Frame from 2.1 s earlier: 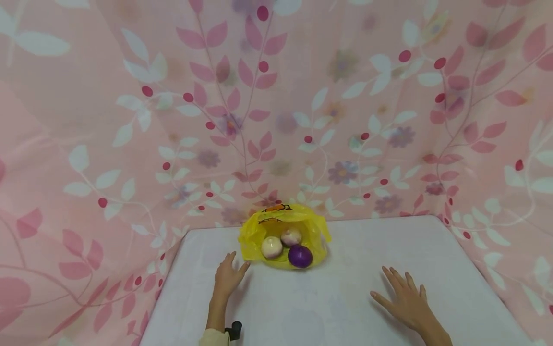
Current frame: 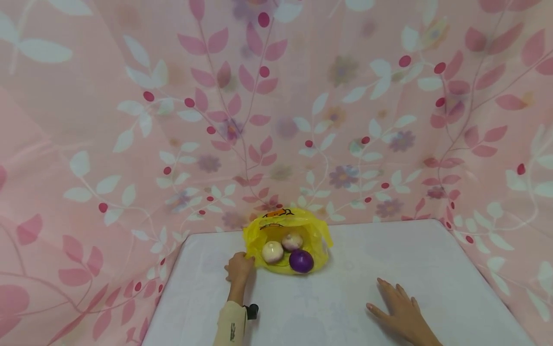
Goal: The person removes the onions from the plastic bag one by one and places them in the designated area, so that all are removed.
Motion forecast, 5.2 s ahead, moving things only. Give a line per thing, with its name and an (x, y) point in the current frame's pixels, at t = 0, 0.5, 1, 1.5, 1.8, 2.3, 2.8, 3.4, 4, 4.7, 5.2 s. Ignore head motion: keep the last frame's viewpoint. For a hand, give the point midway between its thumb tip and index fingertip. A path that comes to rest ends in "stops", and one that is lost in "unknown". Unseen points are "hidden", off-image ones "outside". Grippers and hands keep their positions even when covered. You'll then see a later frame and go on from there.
right hand: (373, 295) (369, 289) (356, 279) (342, 277) (337, 274) (327, 269) (317, 268) (309, 264) (306, 261) (304, 257) (300, 258)

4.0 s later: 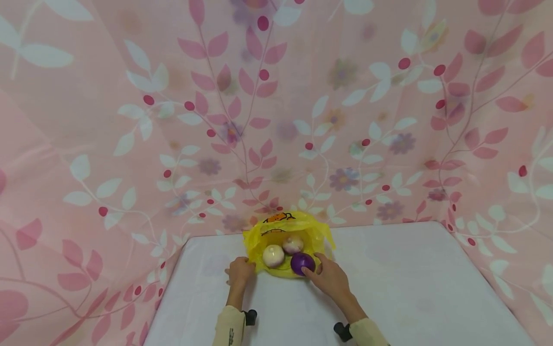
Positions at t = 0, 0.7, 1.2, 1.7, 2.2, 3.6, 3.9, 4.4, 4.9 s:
purple onion: (302, 264) (302, 264) (301, 262) (302, 263) (301, 263) (301, 265) (302, 269) (307, 270) (312, 272)
right hand: (307, 264) (304, 260) (301, 261) (300, 266) (300, 267) (298, 268) (299, 271) (304, 272) (311, 274)

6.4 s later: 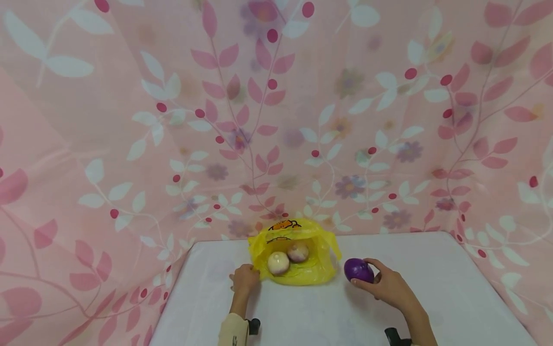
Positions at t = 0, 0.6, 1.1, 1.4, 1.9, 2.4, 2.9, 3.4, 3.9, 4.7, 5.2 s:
purple onion: (359, 271) (367, 262) (371, 256) stops
right hand: (357, 274) (368, 264) (372, 258) (377, 256) (379, 255) (379, 257) (379, 257) (379, 255) (380, 256) (384, 254) (379, 255)

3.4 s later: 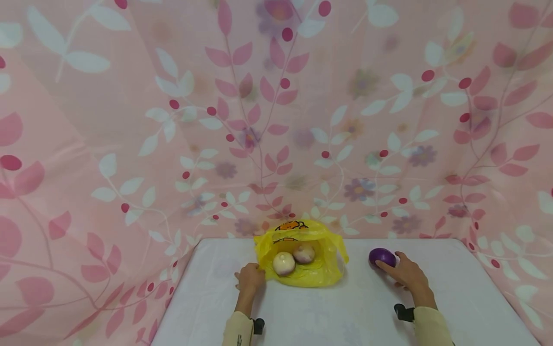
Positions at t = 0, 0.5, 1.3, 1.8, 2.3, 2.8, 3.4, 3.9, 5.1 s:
right hand: (388, 260) (389, 261) (393, 259) (388, 260) (377, 260) (369, 263) (359, 265) (349, 266) (331, 268)

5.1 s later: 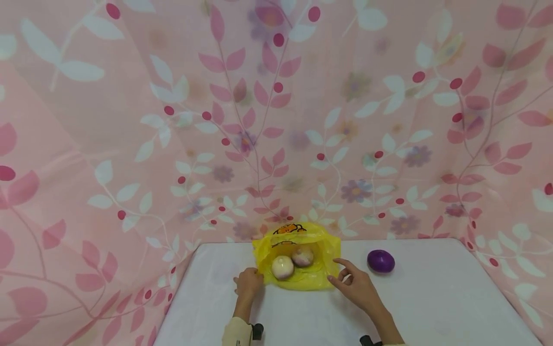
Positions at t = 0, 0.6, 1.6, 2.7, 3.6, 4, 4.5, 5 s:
right hand: (329, 271) (320, 270) (308, 261) (304, 253) stops

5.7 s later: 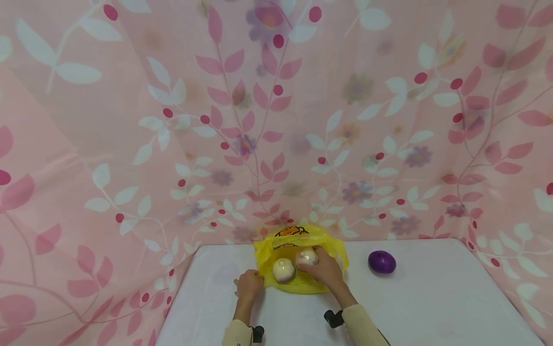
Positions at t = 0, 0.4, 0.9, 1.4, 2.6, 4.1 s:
pale pinkish-white onion: (307, 259) (309, 262) (312, 264) (317, 266) (342, 267) (382, 271)
right hand: (305, 256) (307, 261) (309, 263) (314, 264) (340, 265) (385, 271)

